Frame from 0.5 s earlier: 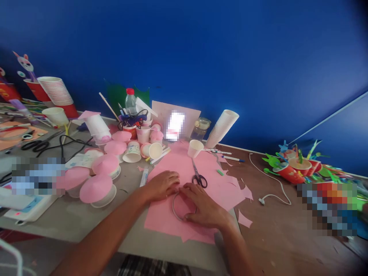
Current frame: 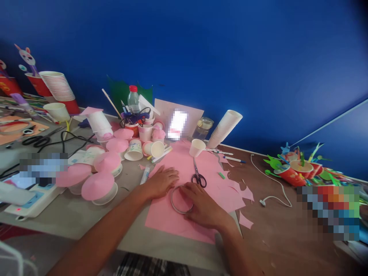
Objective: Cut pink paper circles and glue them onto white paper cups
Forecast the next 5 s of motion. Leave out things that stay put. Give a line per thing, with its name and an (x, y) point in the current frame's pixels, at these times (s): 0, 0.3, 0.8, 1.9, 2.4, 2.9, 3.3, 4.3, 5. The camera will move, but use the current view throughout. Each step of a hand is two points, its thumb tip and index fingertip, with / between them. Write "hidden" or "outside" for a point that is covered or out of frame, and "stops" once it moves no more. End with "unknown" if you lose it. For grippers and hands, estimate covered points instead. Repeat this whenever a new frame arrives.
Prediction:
metal ring: (182, 200) (188, 203) (182, 208) (180, 209) (179, 208) (179, 208) (179, 207) (178, 211) (178, 211)
right hand: (188, 219)/(179, 190) (194, 220)/(184, 190) (192, 226)/(178, 195) (185, 227)/(174, 198) (186, 229)/(174, 197) (185, 213)/(181, 189) (181, 226)/(173, 196) (180, 229)/(172, 198) (179, 230)/(171, 198)

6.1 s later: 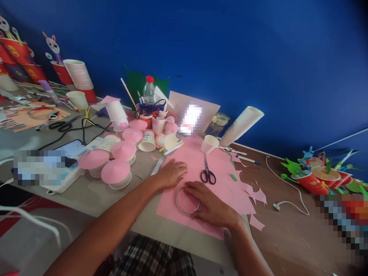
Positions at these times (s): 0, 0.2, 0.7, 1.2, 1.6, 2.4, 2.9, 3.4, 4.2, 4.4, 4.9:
white marker with green end: (174, 147) (174, 147) (174, 147) (174, 147) (174, 147) (174, 147) (174, 147) (174, 147) (174, 147) (173, 151) (197, 156)
left hand: (184, 175)/(188, 174) (184, 177)/(189, 174) (184, 178)/(189, 174) (184, 179)/(189, 174) (184, 207)/(197, 175) (182, 211)/(204, 186) (179, 211)/(203, 190) (179, 212)/(193, 198) (182, 212)/(194, 198) (181, 210)/(194, 196) (180, 211)/(195, 194)
right hand: (192, 217)/(183, 190) (190, 218)/(183, 190) (193, 217)/(183, 189) (194, 216)/(184, 190) (195, 215)/(189, 179) (197, 214)/(190, 184) (196, 214)/(188, 191) (209, 197)/(204, 178) (182, 147)/(177, 147) (184, 148)/(180, 149) (205, 162)/(202, 162)

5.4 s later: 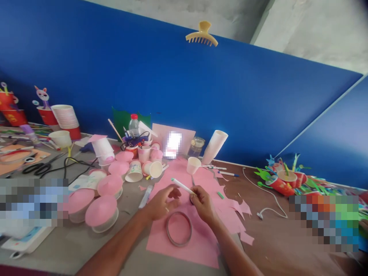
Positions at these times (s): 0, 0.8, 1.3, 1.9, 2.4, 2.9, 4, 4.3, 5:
white marker with green end: (183, 186) (176, 191) (176, 191) (176, 191) (167, 179) (171, 184) (208, 185) (206, 186) (204, 187)
small pale marker cap: (193, 193) (184, 204) (185, 203) (186, 203) (193, 197) hidden (187, 206) stops
left hand: (181, 202)/(183, 195) (181, 193)/(181, 195) (183, 195)/(185, 197) (183, 193)/(185, 195) (166, 176)/(170, 182) (173, 182)/(177, 187) (184, 238)/(190, 209) (180, 249)/(190, 211) (178, 251)/(189, 214)
right hand: (192, 195)/(191, 196) (182, 203)/(183, 211) (183, 200)/(185, 209) (186, 200)/(184, 209) (191, 195)/(189, 202) (193, 192)/(190, 182) (208, 184)/(207, 184) (206, 186)/(204, 185) (204, 187)/(202, 186)

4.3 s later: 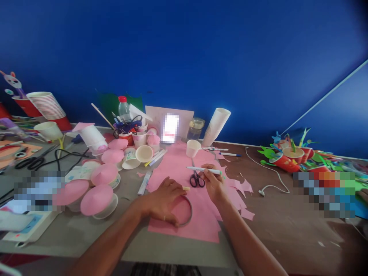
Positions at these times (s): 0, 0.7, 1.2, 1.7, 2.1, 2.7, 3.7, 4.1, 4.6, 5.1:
white marker with green end: (205, 169) (203, 170) (202, 170) (201, 171) (200, 172) (200, 173) (199, 213) (199, 213) (201, 212) (200, 209)
left hand: (180, 230)/(189, 194) (178, 231)/(189, 197) (178, 229)/(187, 199) (179, 228)/(187, 198) (178, 229)/(188, 199) (176, 230)/(186, 198) (177, 226)/(186, 200) (174, 226)/(186, 206) (174, 223)/(188, 201) (174, 226)/(189, 202)
right hand: (205, 169)/(203, 168) (203, 170)/(201, 169) (202, 170)/(200, 169) (201, 170)/(199, 170) (201, 170)/(198, 170) (198, 176)/(193, 170) (196, 221)/(188, 207) (196, 220)/(189, 208) (194, 222)/(190, 206) (194, 220)/(191, 204)

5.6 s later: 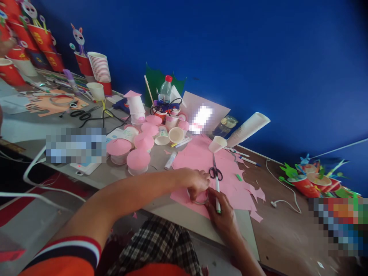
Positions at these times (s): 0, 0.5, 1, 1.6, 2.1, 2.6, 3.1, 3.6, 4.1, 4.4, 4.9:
white marker with green end: (217, 195) (217, 195) (217, 194) (240, 191) (233, 179) (229, 181) (224, 182) (226, 186) (227, 209) (217, 223) (197, 230)
right hand: (209, 202)/(209, 189) (209, 202)/(209, 190) (210, 201)/(210, 188) (245, 195)/(234, 183) (232, 178)/(229, 177) (228, 177)/(223, 182) (223, 179)/(220, 183) (223, 182)/(220, 186) (223, 205)/(220, 205) (215, 220)/(211, 218) (195, 228)/(190, 220)

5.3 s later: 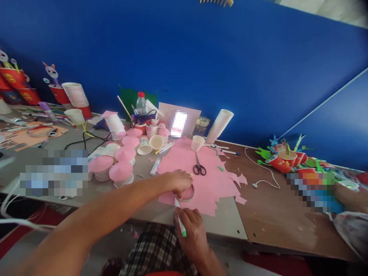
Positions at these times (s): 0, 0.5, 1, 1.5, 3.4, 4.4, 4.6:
white marker with green end: (181, 218) (191, 223) (183, 228) (174, 212) (168, 171) (185, 164) (190, 164)
right hand: (179, 217)/(174, 210) (190, 222)/(185, 215) (182, 229)/(176, 219) (174, 210)/(169, 202) (168, 176)/(172, 177) (183, 166)/(186, 169) (187, 167)/(191, 170)

